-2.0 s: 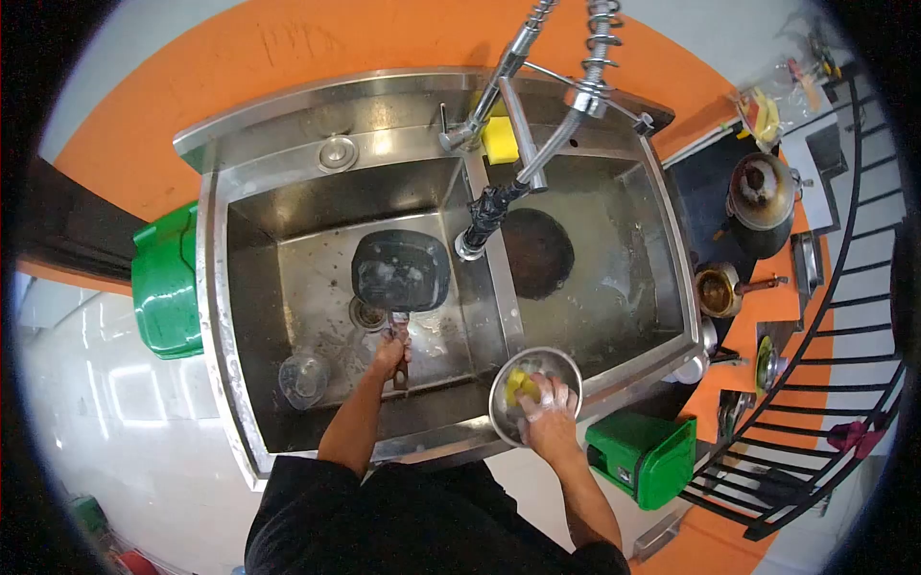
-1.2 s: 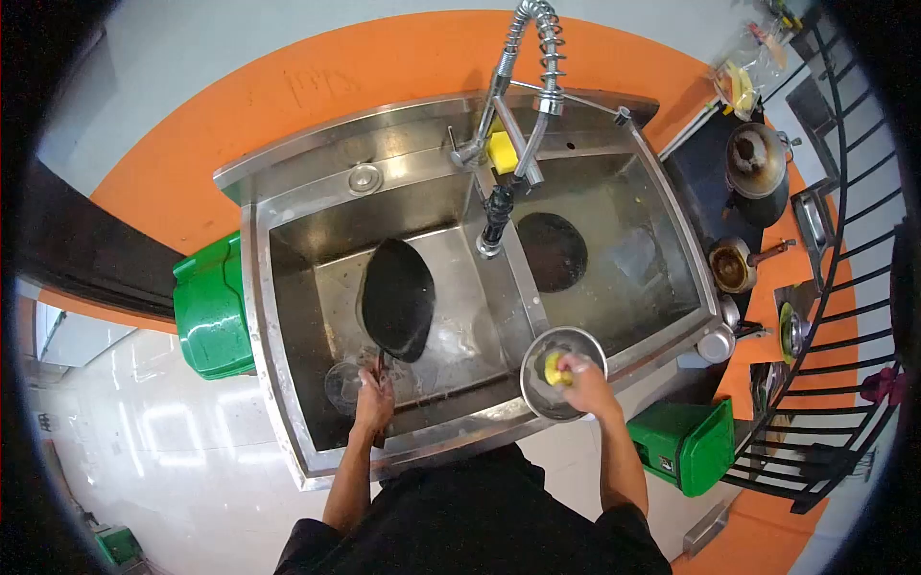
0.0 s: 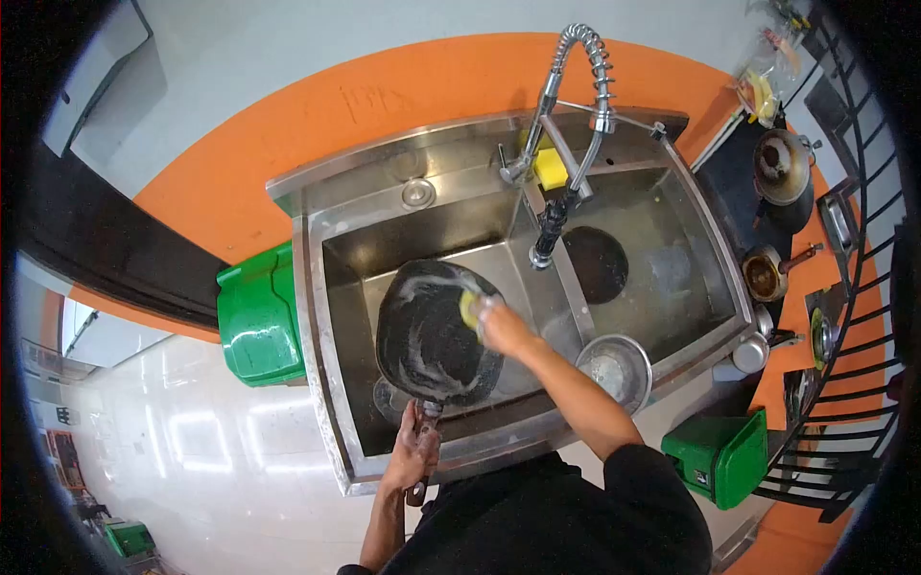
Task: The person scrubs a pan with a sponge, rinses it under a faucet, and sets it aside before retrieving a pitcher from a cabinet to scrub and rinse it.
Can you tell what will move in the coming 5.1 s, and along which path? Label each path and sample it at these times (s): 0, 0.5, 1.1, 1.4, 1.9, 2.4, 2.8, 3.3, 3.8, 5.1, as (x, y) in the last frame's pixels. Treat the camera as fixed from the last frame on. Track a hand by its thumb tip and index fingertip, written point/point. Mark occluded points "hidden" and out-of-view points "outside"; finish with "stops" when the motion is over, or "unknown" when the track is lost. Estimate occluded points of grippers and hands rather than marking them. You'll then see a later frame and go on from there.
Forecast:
square black grill pan with brown handle: (437, 333) (443, 326) (452, 331) (442, 334) (430, 328) (432, 327) (426, 310) (408, 348) (431, 358) (449, 314)
soapy yellow sponge: (471, 308) (466, 273) (434, 271) (433, 269) (441, 378) (445, 311) (416, 352) (431, 318) (445, 286) hidden
left hand: (433, 432)/(414, 396) (446, 427)/(422, 393) (447, 431)/(423, 396) (443, 431)/(417, 396) (433, 430)/(412, 396) (432, 427)/(408, 390) (429, 422)/(409, 386) (426, 437)/(395, 397) (444, 446)/(413, 406) (438, 420)/(418, 380)
right hand: (478, 317)/(471, 309) (473, 285)/(472, 278) (438, 285)/(432, 272) (441, 279)/(440, 272) (449, 379)/(440, 368) (447, 327)/(439, 317) (430, 371)/(415, 356) (452, 354)/(443, 340) (446, 293)/(446, 280) (447, 295)/(454, 277)

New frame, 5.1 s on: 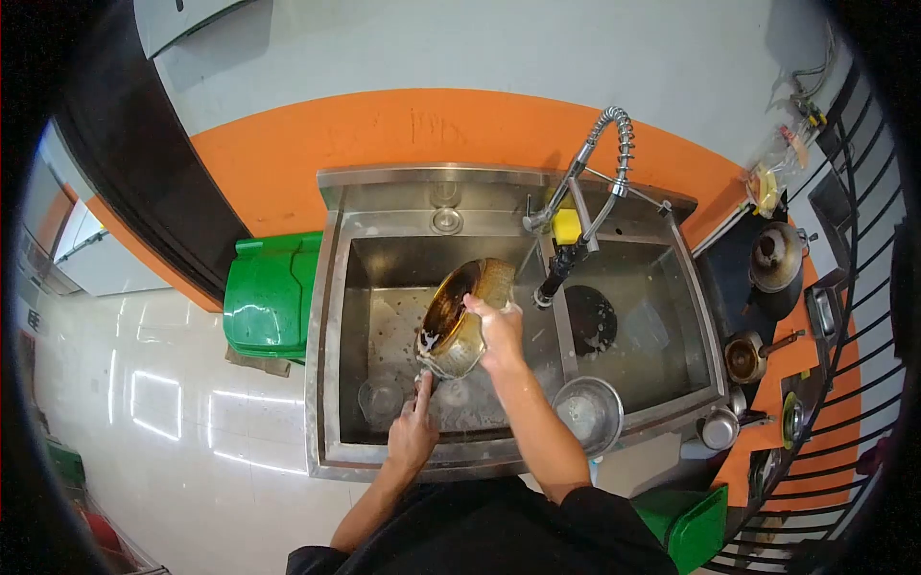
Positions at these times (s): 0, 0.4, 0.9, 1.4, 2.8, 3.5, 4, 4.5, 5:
square black grill pan with brown handle: (463, 318) (465, 313) (474, 302) (465, 314) (472, 339) (469, 338) (453, 322) (464, 365) (452, 372)
soapy yellow sponge: hidden hidden (540, 268) (476, 264) (484, 267) (481, 265) (454, 336) (494, 268) (543, 235)
left hand: (426, 414)/(420, 371) (401, 313)/(391, 303) (457, 348)/(453, 322) (470, 353)/(465, 326) (481, 364)/(466, 350) (465, 373)/(449, 343) (447, 351)/(430, 323) (461, 442)/(457, 426) (434, 447)/(423, 439)
right hand: (468, 299)/(477, 287) (505, 326)/(503, 301) (551, 258)/(543, 258) (470, 287)/(467, 263) (466, 252)/(464, 266) (478, 271)/(472, 260) (456, 348)/(451, 322) (476, 267)/(476, 275) (521, 219)/(525, 237)

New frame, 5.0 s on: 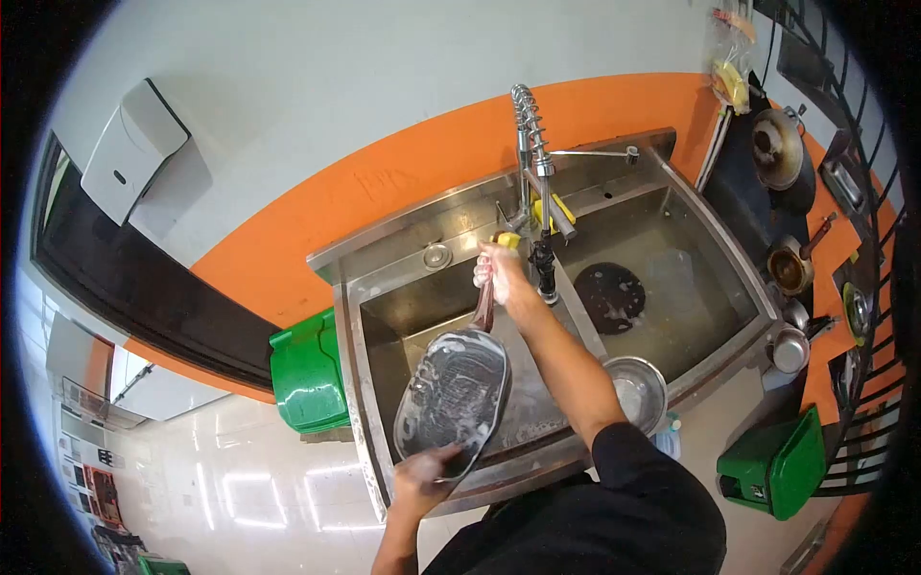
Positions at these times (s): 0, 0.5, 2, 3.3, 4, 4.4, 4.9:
square black grill pan with brown handle: (453, 402) (443, 423) (438, 438) (430, 421) (448, 418) (454, 414) (428, 417)
soapy yellow sponge: (507, 241) (531, 278) (505, 376) (466, 425) (418, 373) (398, 432) (449, 453)
left hand: (457, 475)/(442, 470) (394, 448)/(400, 437) (372, 443)/(393, 431) (377, 443)/(390, 424) (390, 438)/(390, 426) (394, 438)/(409, 423) (372, 440)/(388, 419)
right hand: (479, 235)/(489, 251) (509, 271)/(511, 284) (497, 364)/(495, 356) (489, 430)/(477, 409) (440, 384)/(438, 376) (413, 447)/(402, 443) (463, 459)/(465, 456)

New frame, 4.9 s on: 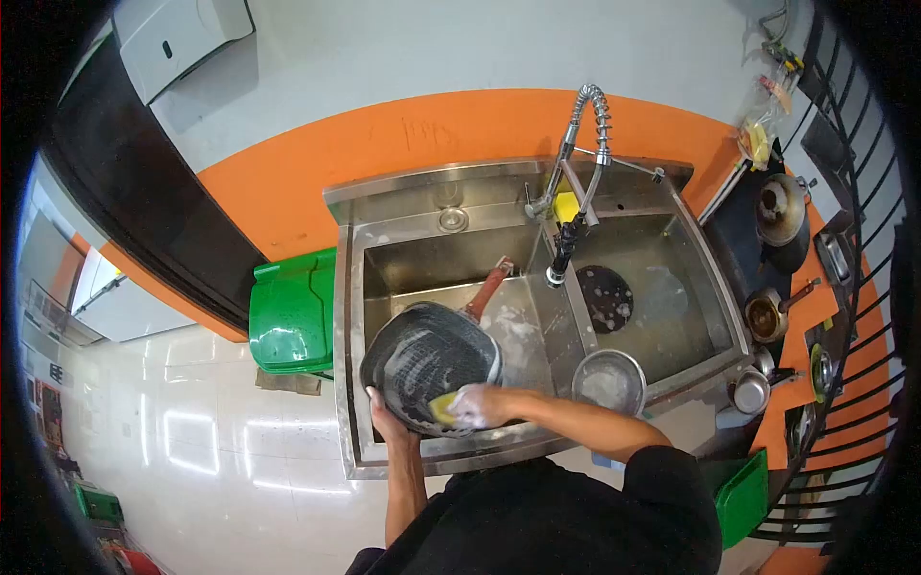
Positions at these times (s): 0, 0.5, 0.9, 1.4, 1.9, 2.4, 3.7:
square black grill pan with brown handle: (432, 368) (457, 367) (446, 363) (448, 363) (457, 365) (426, 355) (484, 357)
soapy yellow sponge: (448, 408) (429, 374) (423, 404) (424, 331) (396, 380) (468, 318) (589, 393)
left hand: (369, 383)/(388, 365) (392, 377)/(411, 361) (379, 380)/(393, 365) (381, 369)/(394, 356) (387, 376)/(409, 365) (363, 367)/(368, 357) (454, 372)/(447, 372)
right hand: (460, 417)/(461, 414) (442, 387)/(429, 376) (437, 410)/(430, 406) (437, 342)/(428, 334) (412, 396)/(399, 392) (465, 335)/(466, 328) (537, 229)/(543, 233)

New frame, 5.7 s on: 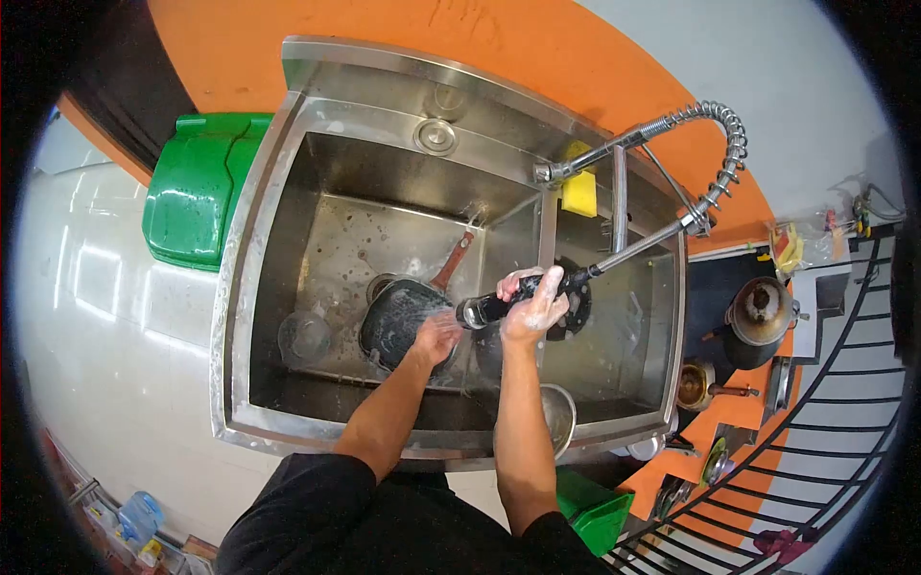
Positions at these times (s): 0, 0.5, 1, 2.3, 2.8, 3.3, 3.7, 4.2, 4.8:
black faucet spray head on spring hose: (507, 299) (509, 290) (526, 271) (512, 254) (522, 268) (526, 274) (530, 275) (537, 279) (538, 293)
left hand: (443, 307)/(447, 307) (460, 307)/(467, 313) (526, 282)/(510, 255) (511, 282)/(498, 253) (527, 307)/(509, 295) (534, 308)/(516, 297) (523, 304)/(510, 274) (513, 306)/(510, 278) (470, 281)/(468, 283)
right hand: (557, 263)/(523, 276) (548, 241)/(530, 257) (499, 277)/(507, 271) (513, 175)/(548, 147) (446, 314)/(440, 309) (464, 302)/(458, 303) (557, 285)/(533, 269) (595, 271)/(549, 242) (567, 242)/(547, 261)

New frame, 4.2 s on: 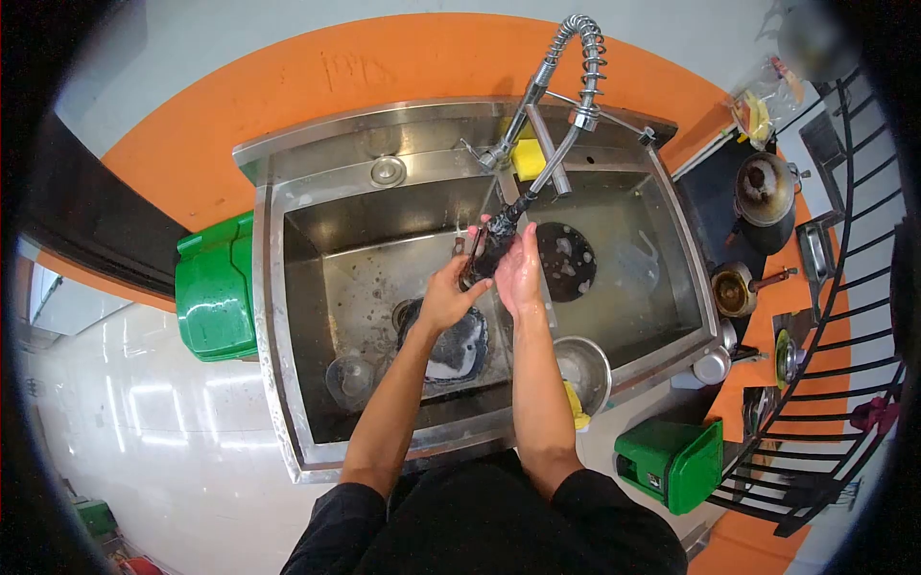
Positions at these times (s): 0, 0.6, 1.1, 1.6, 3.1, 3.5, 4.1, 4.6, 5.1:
square black grill pan with brown handle: (443, 342) (443, 342) (443, 345) (447, 348) (467, 341) stops
black faucet spray head on spring hose: (491, 247) (491, 258) (503, 236) (509, 247) (500, 266) (468, 265) (468, 272) (515, 278) (523, 275)
left hand: (489, 279)/(479, 257) (453, 275)/(457, 277) (462, 283)/(447, 269) (467, 280)/(456, 275) (459, 309)/(447, 306) (448, 301)/(451, 310) (462, 313)/(454, 309) (458, 320)/(452, 313) (458, 336)/(439, 333)
right hand: (534, 218)/(489, 213) (501, 206)/(494, 229) (540, 215)/(518, 231) (534, 209)/(515, 227) (503, 207)/(490, 245) (522, 222)/(480, 248) (517, 223)/(482, 256) (534, 230)/(516, 264) (538, 238)/(523, 265)

